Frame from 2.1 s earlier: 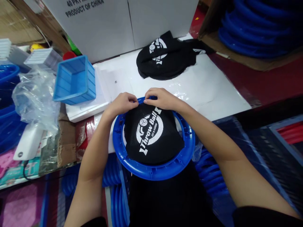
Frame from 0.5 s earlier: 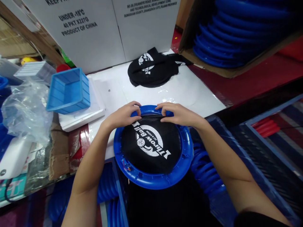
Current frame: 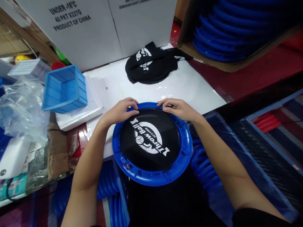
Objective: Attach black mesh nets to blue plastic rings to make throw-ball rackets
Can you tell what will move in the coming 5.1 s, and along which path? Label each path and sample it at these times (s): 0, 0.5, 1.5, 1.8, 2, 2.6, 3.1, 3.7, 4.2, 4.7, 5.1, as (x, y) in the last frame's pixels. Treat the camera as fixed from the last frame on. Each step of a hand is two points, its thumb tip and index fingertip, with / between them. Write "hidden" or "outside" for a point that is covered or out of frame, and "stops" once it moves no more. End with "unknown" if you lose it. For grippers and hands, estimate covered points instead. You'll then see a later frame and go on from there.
blue plastic ring with black mesh net: (152, 143) (152, 143) (152, 143) (154, 141) (153, 144) (153, 143) (153, 142) (154, 144) (148, 135) (150, 140) (155, 142)
left hand: (139, 112)/(137, 113) (138, 109)/(136, 111) (137, 110)/(136, 112) (141, 107)/(141, 109) (144, 110)/(144, 112) (144, 106)/(143, 109) (145, 105)/(145, 107) (149, 107)/(149, 109) (134, 101)/(132, 107) (147, 113)/(149, 110) (142, 110)/(141, 112)
right hand: (162, 109)/(162, 111) (162, 108)/(164, 111) (161, 109)/(160, 109) (156, 111)/(155, 112) (156, 110)/(156, 112) (155, 106)/(157, 109) (154, 107)/(156, 108) (154, 108)/(156, 110) (162, 122)/(163, 121) (161, 118)/(156, 120) (162, 111)/(161, 114)

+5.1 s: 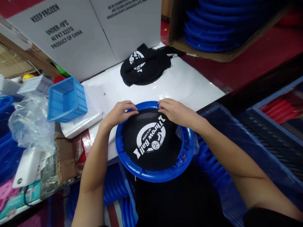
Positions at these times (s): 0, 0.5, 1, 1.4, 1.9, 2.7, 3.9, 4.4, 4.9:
left hand: (138, 112)/(138, 114) (136, 109)/(137, 111) (136, 110)/(137, 109) (135, 110)/(136, 109) (133, 111)/(135, 112) (143, 112)/(143, 113) (144, 108)/(145, 110) (147, 107)/(147, 109) (146, 108)/(147, 109)
right hand: (158, 110)/(158, 113) (159, 106)/(161, 111) (159, 106)/(161, 109) (158, 107)/(160, 109) (158, 106)/(160, 107) (155, 115)/(150, 113) (153, 105)/(151, 108) (150, 106)/(150, 108) (150, 105)/(150, 108)

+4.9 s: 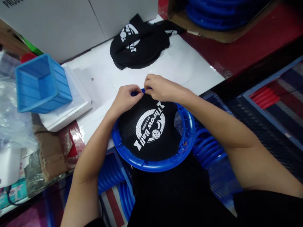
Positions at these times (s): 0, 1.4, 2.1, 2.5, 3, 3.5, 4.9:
blue plastic ring with black mesh net: (153, 130) (149, 133) (150, 133) (150, 131) (148, 133) (152, 137) (147, 133)
left hand: (141, 94)/(142, 96) (144, 97)/(145, 99) (143, 94)/(143, 96) (143, 95)/(141, 95) (144, 100)/(144, 98) (140, 104)/(138, 102) (133, 96)/(127, 102)
right hand: (146, 91)/(146, 95) (148, 97)/(149, 100) (150, 94)/(150, 97) (150, 93)/(149, 94) (158, 99)/(156, 99) (160, 111)/(154, 110) (154, 119)/(157, 113)

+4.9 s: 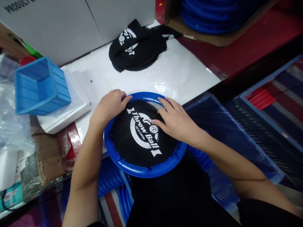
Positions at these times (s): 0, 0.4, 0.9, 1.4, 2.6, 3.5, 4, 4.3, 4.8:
blue plastic ring with black mesh net: (146, 134) (150, 137) (155, 141) (150, 135) stops
left hand: (132, 97)/(126, 104) (143, 113)/(146, 108) (146, 125)/(145, 122) (142, 112)/(141, 112) (140, 98)/(138, 100) (141, 95)/(140, 96) (141, 95)/(141, 95) (138, 96)/(139, 95) (138, 98)/(137, 98)
right hand: (153, 120)/(156, 114) (157, 120)/(158, 117) (164, 119)/(166, 118) (167, 117)/(168, 114) (168, 101)/(167, 103) (165, 100)/(165, 101) (166, 100)/(166, 103) (165, 99)/(164, 103) (165, 101)/(167, 102)

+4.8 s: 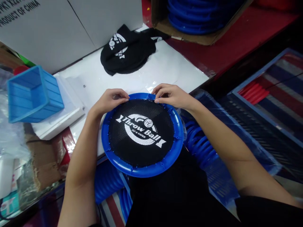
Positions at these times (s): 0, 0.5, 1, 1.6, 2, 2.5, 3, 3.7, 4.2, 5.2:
blue plastic ring with black mesh net: (143, 135) (146, 137) (143, 135) (144, 135) (144, 135) (147, 138) (149, 140) (147, 138) stops
left hand: (129, 100)/(128, 100) (128, 104)/(126, 102) (131, 100)/(130, 98) (132, 102)/(133, 100) (135, 105)/(137, 100) (139, 112)/(142, 107) (137, 102)/(137, 104) (139, 99)/(140, 102) (141, 97)/(141, 100) (139, 100)/(139, 101)
right hand: (154, 102)/(157, 102) (154, 102)/(157, 103) (154, 102)/(157, 102) (155, 101)/(157, 101) (147, 110)/(140, 106) (149, 116)/(149, 112) (151, 107)/(154, 106) (149, 102)/(152, 101) stops

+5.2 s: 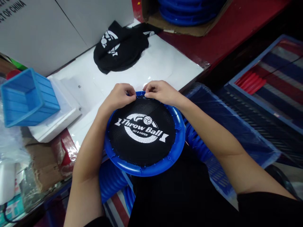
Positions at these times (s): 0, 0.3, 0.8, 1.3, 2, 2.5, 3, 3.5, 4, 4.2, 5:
left hand: (134, 97)/(135, 98) (134, 95)/(134, 97) (129, 104)/(127, 103) (126, 100)/(125, 101) (121, 102)/(118, 103) (118, 106)/(117, 105) (117, 106)/(116, 106) (116, 108)/(114, 108) (115, 108)/(112, 107) (118, 108)/(116, 108) (119, 101)/(117, 103)
right hand: (144, 96)/(147, 96) (146, 96)/(146, 95) (136, 96)/(134, 99) (129, 95)/(131, 97) stops

